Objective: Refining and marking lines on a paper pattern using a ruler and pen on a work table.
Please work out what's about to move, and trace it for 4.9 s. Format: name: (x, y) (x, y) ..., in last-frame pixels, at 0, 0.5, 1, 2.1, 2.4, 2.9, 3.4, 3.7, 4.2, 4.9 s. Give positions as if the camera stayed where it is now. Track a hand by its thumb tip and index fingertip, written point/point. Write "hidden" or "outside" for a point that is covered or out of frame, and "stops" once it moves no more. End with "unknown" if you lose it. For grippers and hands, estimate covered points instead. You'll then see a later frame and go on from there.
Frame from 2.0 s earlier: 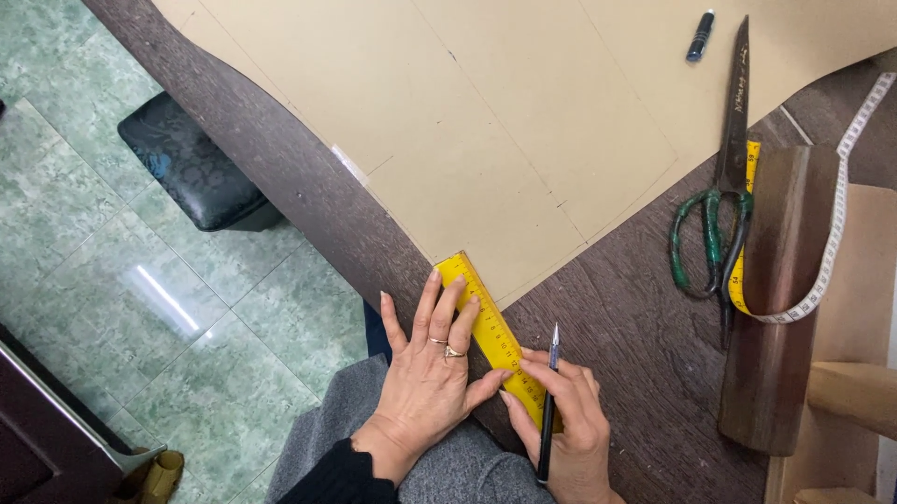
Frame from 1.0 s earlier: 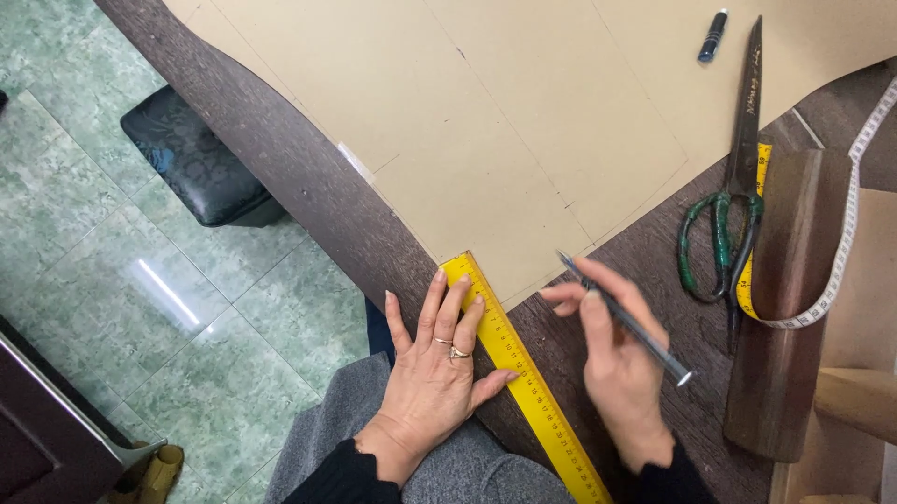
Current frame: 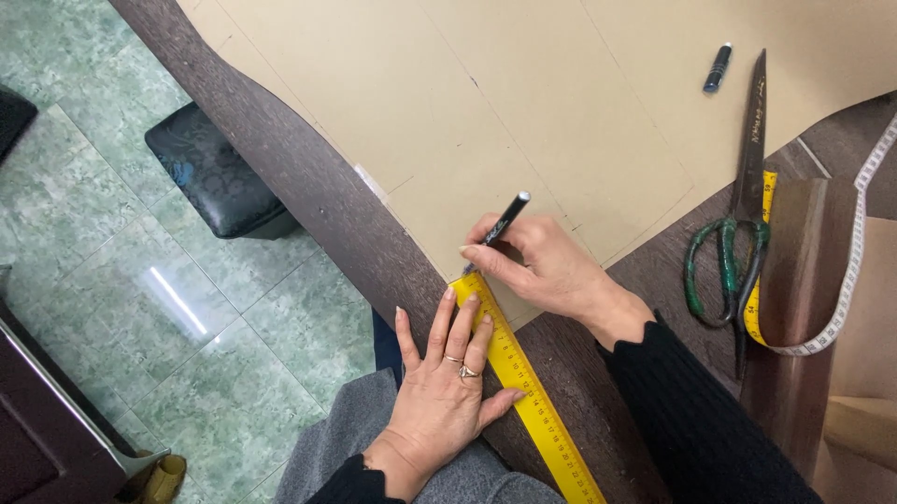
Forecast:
yellow ruler: (531, 399) (532, 400) (537, 398) (553, 387) (552, 386) (550, 383) (550, 382) (557, 382) (571, 378) (574, 379)
black pen: (498, 231) (502, 227) (576, 209) (584, 208) (582, 208) (543, 214) (546, 210) (596, 194) stops
left hand: (526, 392)/(492, 318) (525, 392)/(491, 318) (540, 415)/(498, 314) (558, 405)/(514, 301) (557, 405)/(512, 301) (556, 406)/(514, 300) (555, 408)/(513, 301) (562, 403)/(517, 298) (573, 395)/(527, 291) (574, 395)/(530, 289)
right hand: (467, 252)/(469, 250) (471, 245)/(475, 246) (535, 216)/(531, 226) (549, 212)/(538, 224) (547, 212)/(538, 223) (508, 229)/(509, 239) (510, 226)/(511, 235) (559, 201)/(550, 216) stops

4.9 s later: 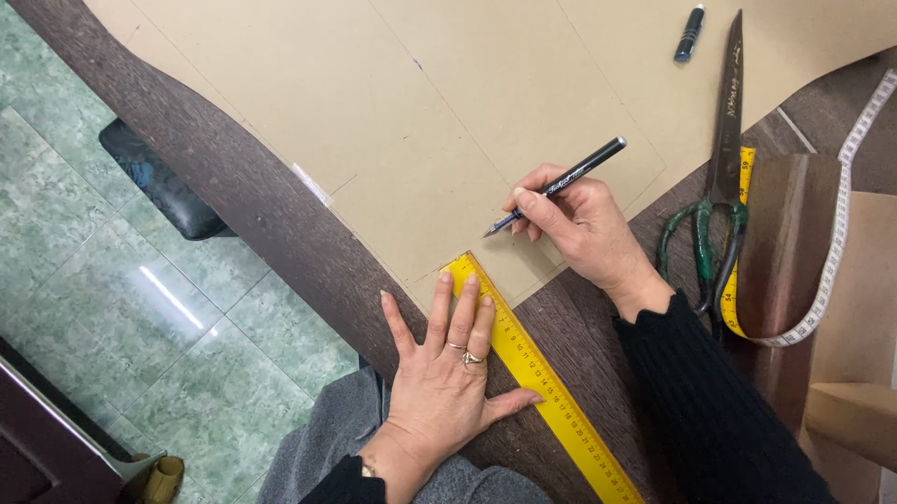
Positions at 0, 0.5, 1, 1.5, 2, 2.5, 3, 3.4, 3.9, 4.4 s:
yellow ruler: (541, 386) (536, 380) (534, 380) (552, 377) (557, 377) (557, 378) (549, 367) (536, 351) (491, 308) (499, 313)
black pen: (556, 186) (524, 194) (499, 206) (572, 167) (573, 165) (571, 167) (515, 192) (664, 108) (708, 69) (686, 186)
left hand: (544, 401)/(490, 294) (543, 400)/(488, 294) (543, 404)/(489, 296) (554, 391)/(499, 289) (557, 391)/(504, 288) (557, 390)/(504, 287) (559, 391)/(503, 286) (552, 394)/(502, 290) (545, 343)/(548, 316) (549, 366)/(551, 336)
right hand: (518, 194)/(510, 209) (486, 213)/(485, 226) (465, 226)/(469, 233) (534, 175)/(527, 190) (532, 175)/(525, 190) (528, 180)/(521, 195) (480, 214)/(481, 219) (615, 105)/(595, 107) (675, 62)/(677, 48) (654, 172)/(662, 141)

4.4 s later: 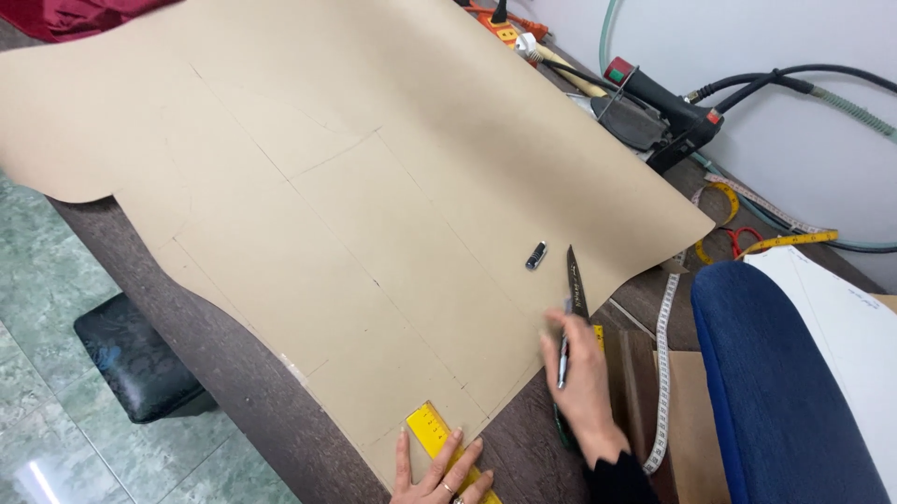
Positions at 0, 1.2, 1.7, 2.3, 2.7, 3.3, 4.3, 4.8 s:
yellow ruler: (448, 456) (486, 492) (475, 497) (457, 479) (479, 470) (493, 473) (488, 467) outside
black pen: (565, 346) outside outside outside (505, 503) outside outside outside
brown paper pattern sheet: (362, 192) (397, 226) (386, 231) (345, 254) (391, 309) stops
left hand: (493, 503)/(491, 472) (511, 437)/(518, 366) (475, 431)/(499, 375) (379, 482)/(408, 415) (455, 466)/(446, 413) (458, 462)/(449, 412) (489, 495)/(480, 437) (349, 500)/(306, 489)
right hand: (542, 337)/(545, 317) outside/(490, 494) outside/(479, 502) outside/(467, 485) outside/(485, 471) outside/(506, 493) outside/(503, 477) outside

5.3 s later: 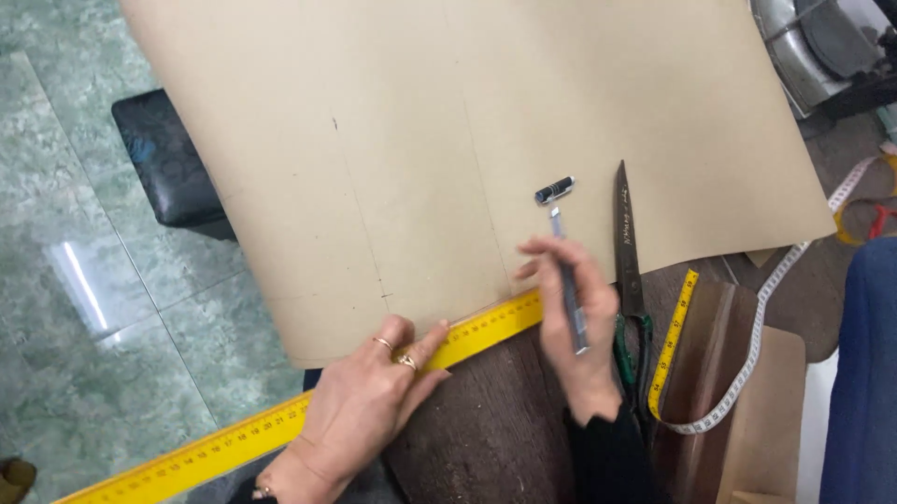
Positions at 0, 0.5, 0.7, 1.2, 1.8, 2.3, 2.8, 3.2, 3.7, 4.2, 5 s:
yellow ruler: (317, 409) (335, 411) (336, 407) (342, 401) (342, 402) (343, 399) (376, 381) (294, 367) (373, 304) (488, 359) (515, 360)
black pen: (568, 281) (591, 257) (586, 254) (583, 253) (581, 257) (570, 260) (593, 273) (496, 375) (500, 387) (551, 423) (562, 434)
left hand: (447, 377)/(443, 327) (444, 375)/(438, 326) (446, 373)/(438, 325) (445, 371)/(439, 325) (443, 372)/(439, 326) (441, 373)/(437, 325) (442, 375)/(438, 327) (413, 398)/(440, 342) (437, 367)/(454, 346) (496, 374)/(524, 355) (499, 329)/(499, 259)
right hand: (542, 265)/(533, 244) (563, 248)/(545, 248) (556, 251)/(545, 252) (554, 253)/(544, 261) (553, 259)/(543, 266) (536, 267)/(531, 276) (552, 278)/(543, 271) (454, 402)/(462, 346) (450, 429)/(472, 378) (501, 434)/(526, 401) (522, 424)/(542, 403)

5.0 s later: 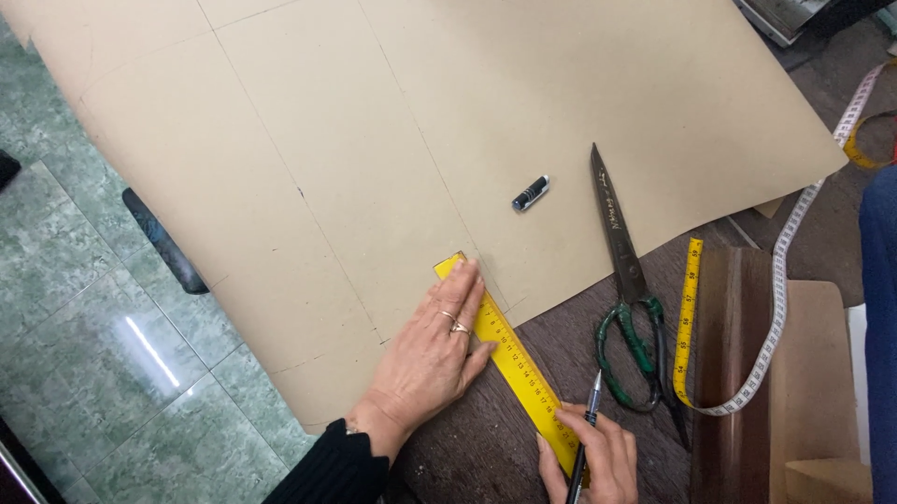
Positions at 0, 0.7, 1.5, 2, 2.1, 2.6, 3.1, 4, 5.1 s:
black pen: (584, 440) (572, 419) (585, 412) (585, 411) (585, 413) (584, 412) (584, 410) (556, 245) (515, 232)
right hand: (543, 436)/(559, 411) (528, 409)/(550, 387) (531, 418)/(555, 396) (531, 417)/(554, 396) (529, 420)/(553, 397) (528, 420)/(553, 397) (530, 415)/(553, 394) (529, 248)/(510, 243) (487, 241)/(487, 244)

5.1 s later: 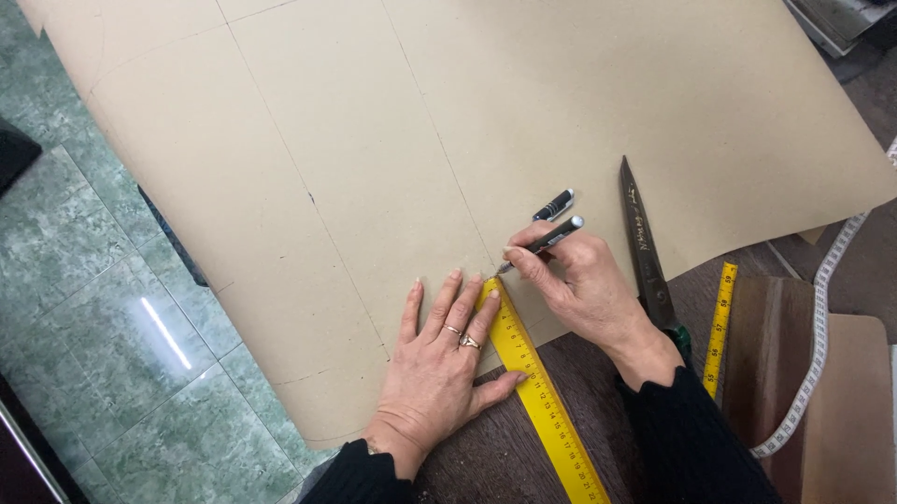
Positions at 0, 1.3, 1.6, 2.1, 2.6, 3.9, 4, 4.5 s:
black pen: (541, 245) (552, 244) (538, 248) (602, 387) (568, 448) (577, 445) stops
right hand: (511, 253)/(510, 255) (521, 255)/(517, 251) (510, 257)/(508, 258) (576, 378)/(559, 349) (522, 444)/(540, 418) (532, 432)/(546, 415) stops

